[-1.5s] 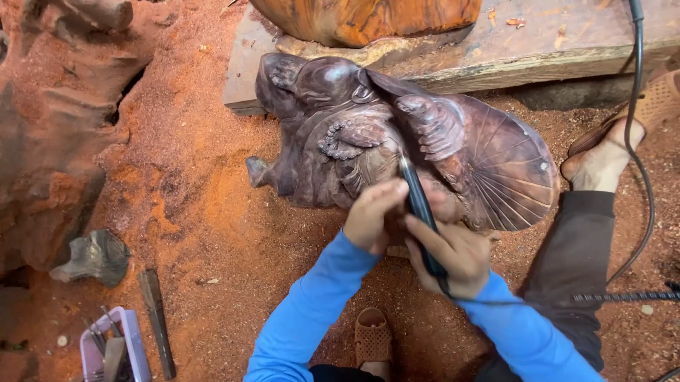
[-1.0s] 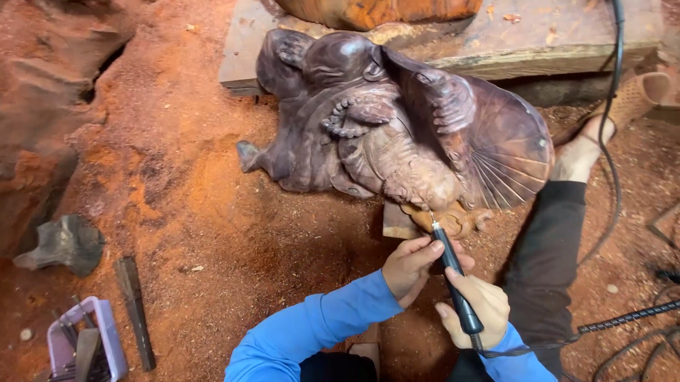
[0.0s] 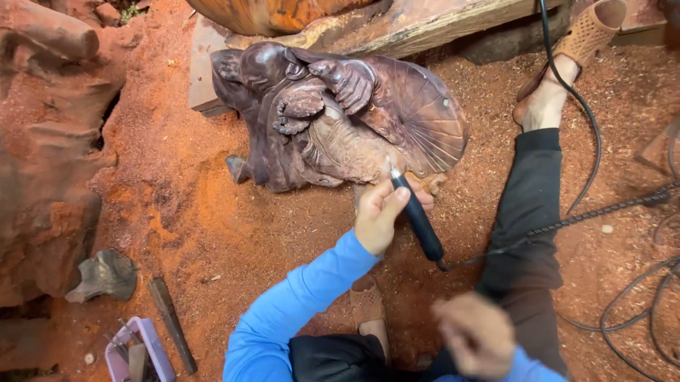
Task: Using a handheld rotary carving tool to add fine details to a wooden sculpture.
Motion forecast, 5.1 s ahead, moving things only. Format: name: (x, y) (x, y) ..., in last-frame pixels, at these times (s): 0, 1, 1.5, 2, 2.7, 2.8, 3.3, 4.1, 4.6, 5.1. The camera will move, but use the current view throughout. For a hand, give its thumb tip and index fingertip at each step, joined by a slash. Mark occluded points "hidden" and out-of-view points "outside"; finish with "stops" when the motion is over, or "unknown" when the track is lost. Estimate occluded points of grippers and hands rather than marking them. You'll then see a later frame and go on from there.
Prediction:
black corded rotary carving tool: (416, 215) (416, 131) (416, 130) (417, 135) (420, 142) (415, 144) (416, 141) (412, 144) (416, 149) (423, 169)
left hand: (406, 192)/(417, 190) (403, 103)/(419, 114) (408, 106)/(421, 117) (410, 112)/(423, 123) (411, 120)/(422, 132) (410, 122)/(422, 134) (408, 115)/(418, 115) (410, 117)/(418, 121) (413, 122)/(420, 128) (421, 146)/(429, 148)
right hand: (447, 328)/(436, 314) (407, 149)/(405, 107) (405, 149)/(401, 108) (408, 154)/(405, 115) (412, 160)/(410, 120) (412, 165)/(410, 126) (406, 161)/(401, 115) (406, 163)/(398, 122) (409, 163)/(402, 121) (416, 190)/(411, 147)

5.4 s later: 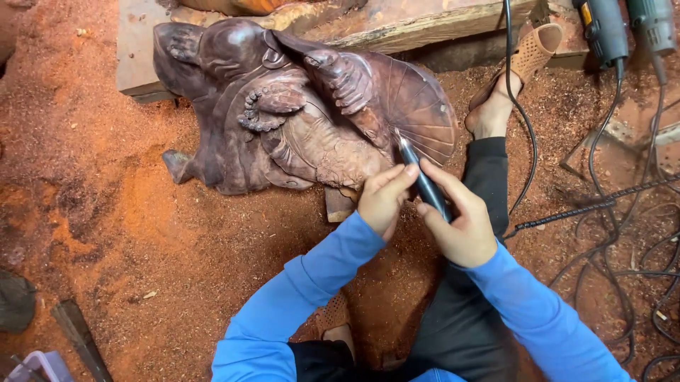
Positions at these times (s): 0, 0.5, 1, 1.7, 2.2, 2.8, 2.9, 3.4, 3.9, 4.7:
black corded rotary carving tool: (424, 183) (409, 151) (411, 159) (412, 150) (413, 157) (408, 136) (407, 134) (413, 142) (413, 133) (415, 143)
left hand: (422, 164)/(424, 160) (403, 129)/(408, 130) (408, 135)/(411, 136) (404, 125)/(411, 127) (407, 132)/(414, 135) (400, 113)/(409, 116) (401, 110)/(410, 113) (405, 119)/(412, 120) (404, 110)/(412, 111) (403, 122)/(410, 126)
right hand: (420, 204)/(423, 161) (406, 170)/(403, 127) (410, 175)/(405, 131) (408, 170)/(404, 126) (410, 178)/(405, 135) (404, 158)/(401, 112) (402, 155)/(399, 109) (409, 160)/(404, 116) (410, 150)/(404, 104) (414, 160)/(406, 117)

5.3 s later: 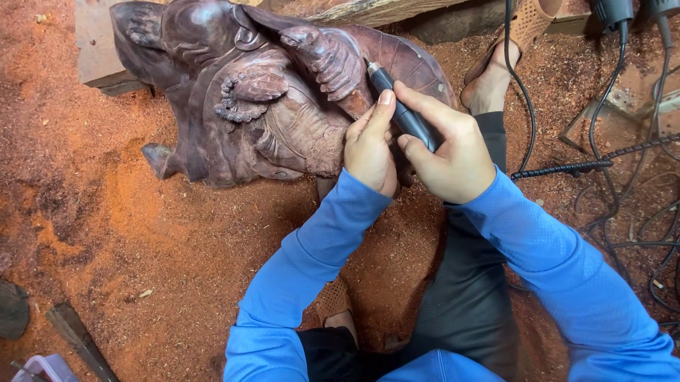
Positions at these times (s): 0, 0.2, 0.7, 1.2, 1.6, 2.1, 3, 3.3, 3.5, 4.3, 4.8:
black corded rotary carving tool: (406, 116) (404, 119) (405, 125) (405, 129) (412, 120) (420, 138) (407, 122) (408, 129) (406, 133) (408, 129) (409, 121)
left hand: (395, 90)/(402, 90) (392, 92)/(400, 93) (395, 99)/(403, 103) (394, 104)/(402, 109) (400, 94)/(412, 98) (407, 126)/(428, 118) (386, 103)/(420, 95) (388, 111)/(418, 103) (388, 117)/(416, 111) (393, 114)/(417, 102) (389, 108)/(417, 102)
right hand: (403, 136)/(392, 85) (403, 137)/(392, 90) (403, 144)/(392, 97) (403, 148)/(394, 101) (408, 144)/(399, 92) (418, 170)/(413, 116) (394, 143)/(387, 95) (396, 151)/(385, 107) (395, 156)/(384, 111) (396, 153)/(386, 105) (399, 144)/(387, 98)

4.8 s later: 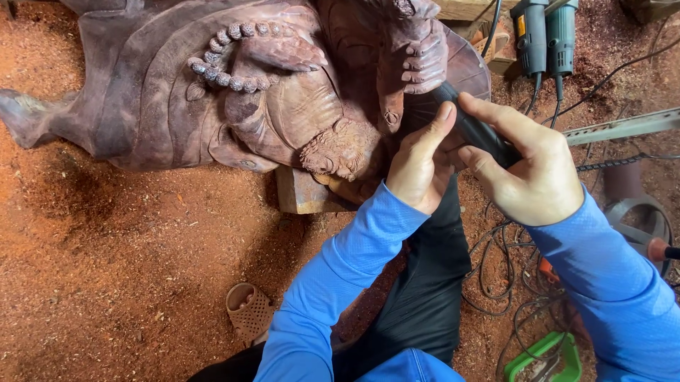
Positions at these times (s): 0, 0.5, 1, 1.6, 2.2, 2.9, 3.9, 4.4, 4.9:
black corded rotary carving tool: (475, 127) (478, 123) (478, 126) (574, 204) (514, 113) (477, 103) (480, 107) (488, 152) (479, 125)
left hand: (449, 109)/(472, 108) (458, 103)/(475, 116) (459, 109)/(477, 114) (576, 177)/(589, 167) (525, 91)/(534, 102) (452, 86)/(477, 93) (459, 95)/(479, 98) (477, 138)/(477, 137) (450, 106)/(466, 108)
right hand: (465, 150)/(466, 99) (472, 148)/(478, 96) (473, 153)/(478, 103) (602, 239)/(554, 202) (501, 141)/(515, 80) (473, 125)/(485, 65) (484, 133)/(493, 69) (485, 183)/(500, 130) (490, 146)/(498, 97)

